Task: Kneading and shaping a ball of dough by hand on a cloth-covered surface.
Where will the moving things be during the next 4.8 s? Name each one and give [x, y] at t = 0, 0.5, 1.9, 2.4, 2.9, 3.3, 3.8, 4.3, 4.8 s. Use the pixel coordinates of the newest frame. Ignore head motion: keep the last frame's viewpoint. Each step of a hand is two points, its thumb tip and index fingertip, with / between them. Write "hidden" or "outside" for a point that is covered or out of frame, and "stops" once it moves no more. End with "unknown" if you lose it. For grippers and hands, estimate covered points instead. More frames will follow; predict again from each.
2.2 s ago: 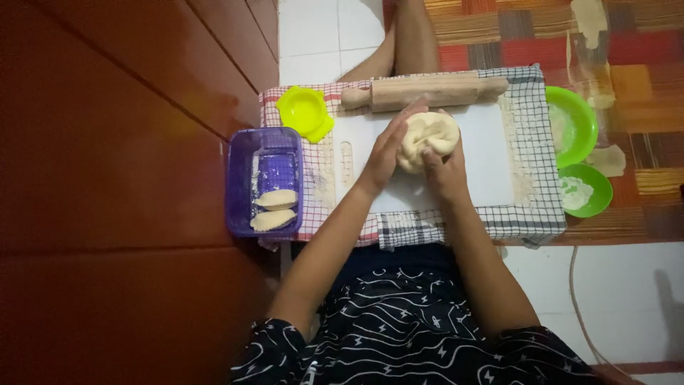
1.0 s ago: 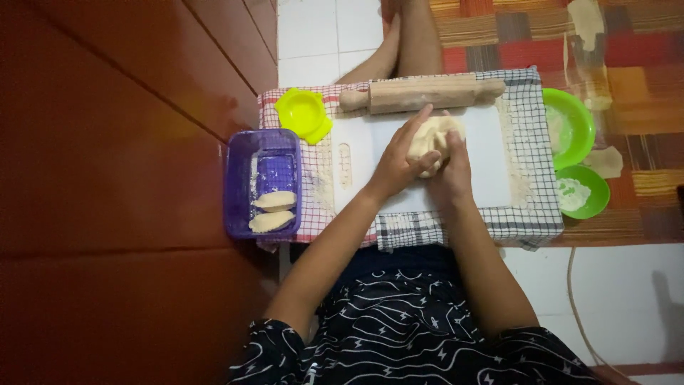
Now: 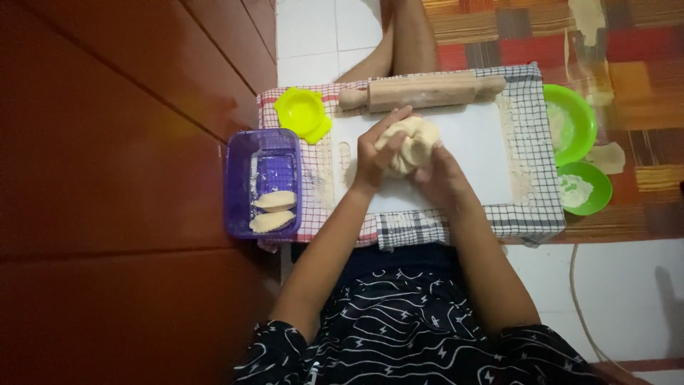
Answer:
left hand: [407, 133]/[410, 109] [430, 161]/[427, 124] [424, 148]/[431, 124] [398, 144]/[426, 112] [405, 152]/[428, 111] [396, 129]/[429, 111] [436, 157]/[428, 114] [439, 166]/[428, 124] [415, 142]/[425, 111]
right hand: [435, 143]/[414, 130] [401, 161]/[407, 136] [395, 159]/[411, 142] [393, 165]/[411, 135] [393, 161]/[413, 137] [407, 157]/[410, 145] [450, 142]/[414, 135] [461, 142]/[427, 126] [414, 160]/[407, 150]

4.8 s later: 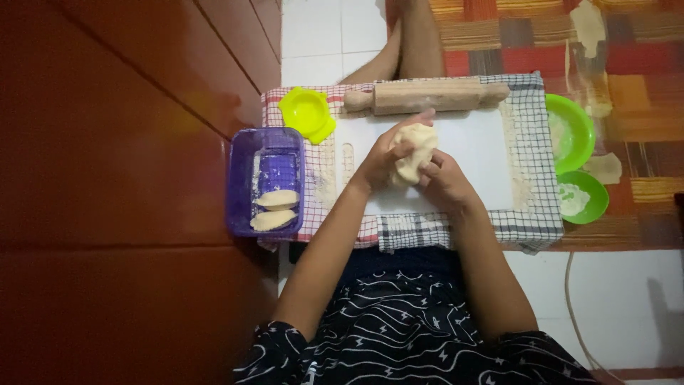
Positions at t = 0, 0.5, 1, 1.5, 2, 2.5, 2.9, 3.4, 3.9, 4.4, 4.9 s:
large ball of pale dough: [413, 152] [417, 149] [417, 147] [416, 152] [398, 146] [410, 151] [393, 161] [393, 164] [412, 169] [424, 177] [421, 195]
left hand: [420, 144]/[430, 114] [425, 141]/[427, 125] [430, 142]/[427, 121] [433, 157]/[430, 126] [399, 137]/[399, 111] [419, 149]/[411, 116] [406, 154]/[403, 120] [386, 146]/[395, 140] [391, 148]/[409, 138] [395, 149]/[435, 139] [434, 143]/[451, 132]
right hand: [417, 162]/[410, 152] [412, 159]/[412, 155] [411, 163]/[408, 148] [407, 164]/[410, 145] [398, 180]/[404, 143] [390, 193]/[403, 154] [409, 169]/[396, 161] [395, 178]/[397, 151] [430, 138]/[412, 115] [447, 136]/[418, 145] [418, 162]/[439, 114]

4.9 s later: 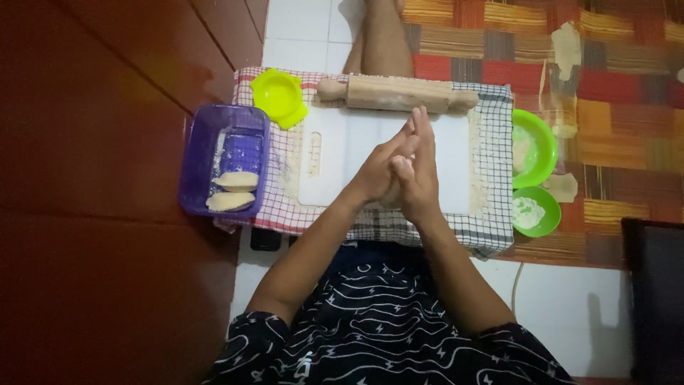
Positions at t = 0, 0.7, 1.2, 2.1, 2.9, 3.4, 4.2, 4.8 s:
large ball of pale dough: [392, 187] [393, 171] [383, 150] [378, 143] [377, 151] [380, 142] [373, 144] [376, 148]
left hand: [410, 138]/[427, 130] [378, 128]/[408, 142] [351, 115]/[381, 121] [377, 126]/[377, 125] [386, 155]/[361, 102] [384, 142]/[370, 121] [365, 128]/[365, 124] [368, 132]/[377, 125]
right hand: [393, 155]/[417, 110] [416, 144]/[440, 114] [375, 162]/[392, 123] [386, 142]/[380, 123] [401, 143]/[379, 128] [392, 149]/[409, 114] [422, 134]/[425, 123] [397, 153]/[403, 114]

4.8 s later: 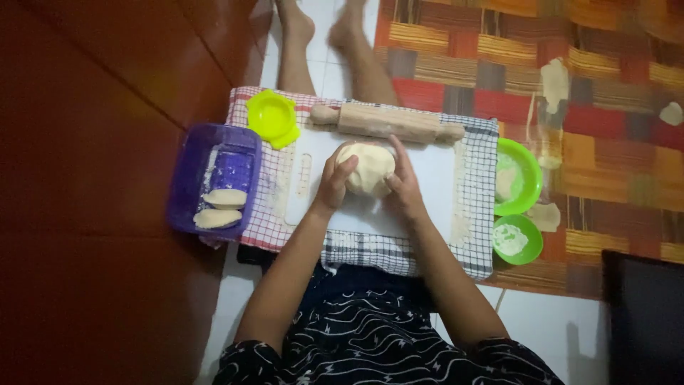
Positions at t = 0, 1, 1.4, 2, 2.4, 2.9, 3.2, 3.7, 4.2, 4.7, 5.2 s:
large ball of pale dough: [368, 168] [370, 165] [374, 170] [382, 166] [376, 168] [379, 169] [372, 172] [373, 176] stops
left hand: [361, 153]/[369, 146] [379, 160]/[371, 126] [358, 151]/[379, 136] [406, 194]/[396, 136] [365, 156]/[362, 121] [388, 177]/[381, 136] [362, 176]/[383, 133] [387, 169]/[390, 147] [379, 160]/[384, 143] [371, 170]/[389, 150] [385, 171]/[372, 128]
right hand: [388, 175]/[395, 136] [396, 153]/[378, 139] [377, 167]/[378, 147] [375, 168]/[377, 144] [381, 163]/[383, 141] [410, 152]/[383, 147] [392, 166]/[368, 157] [372, 181]/[368, 161] [369, 179]/[366, 166] [368, 176]/[369, 157] [384, 166]/[372, 148]

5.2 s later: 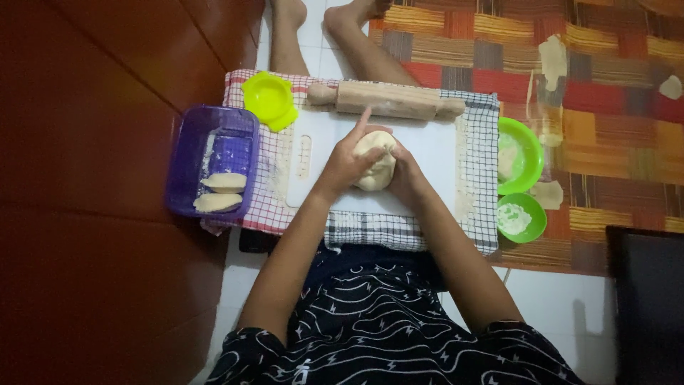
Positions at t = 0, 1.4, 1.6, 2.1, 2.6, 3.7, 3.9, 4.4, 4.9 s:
large ball of pale dough: [375, 160] [390, 161] [384, 161] [381, 163] [366, 143] [363, 142] [374, 140] [383, 145] [378, 146]
left hand: [388, 153]/[374, 109] [377, 163]/[388, 123] [382, 151]/[386, 129] [388, 172]/[385, 133] [353, 133]/[360, 111] [324, 139]/[361, 114] [340, 120]/[366, 117] [386, 159]/[380, 117] [361, 134]/[370, 120]
right hand: [387, 148]/[374, 130] [410, 146]/[382, 138] [407, 153]/[376, 142] [412, 138]/[394, 115] [378, 160]/[368, 139] [381, 175]/[375, 125] [388, 161]/[386, 111] [381, 154]/[391, 122] [399, 137]/[377, 125]

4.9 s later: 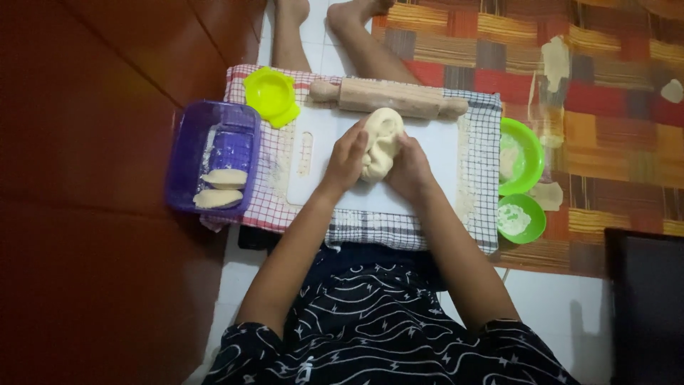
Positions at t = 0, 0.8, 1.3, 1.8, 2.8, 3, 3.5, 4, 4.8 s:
large ball of pale dough: [381, 144] [375, 144] [385, 140] [385, 136] [375, 141] [378, 139] [381, 138] [375, 141] [377, 161]
left hand: [364, 131]/[373, 118] [361, 133]/[353, 101] [380, 145]/[386, 110] [401, 181]/[370, 101] [362, 177]/[373, 107] [366, 168]/[373, 107] [393, 167]/[378, 113] [386, 151]/[375, 113] [386, 167]/[395, 129]
right hand: [402, 135]/[380, 123] [383, 178]/[378, 122] [387, 142]/[393, 118] [414, 127]/[390, 120] [391, 163]/[405, 105] [367, 173]/[396, 109] [371, 154]/[382, 130] [395, 139]/[385, 118] [385, 153]/[367, 131]

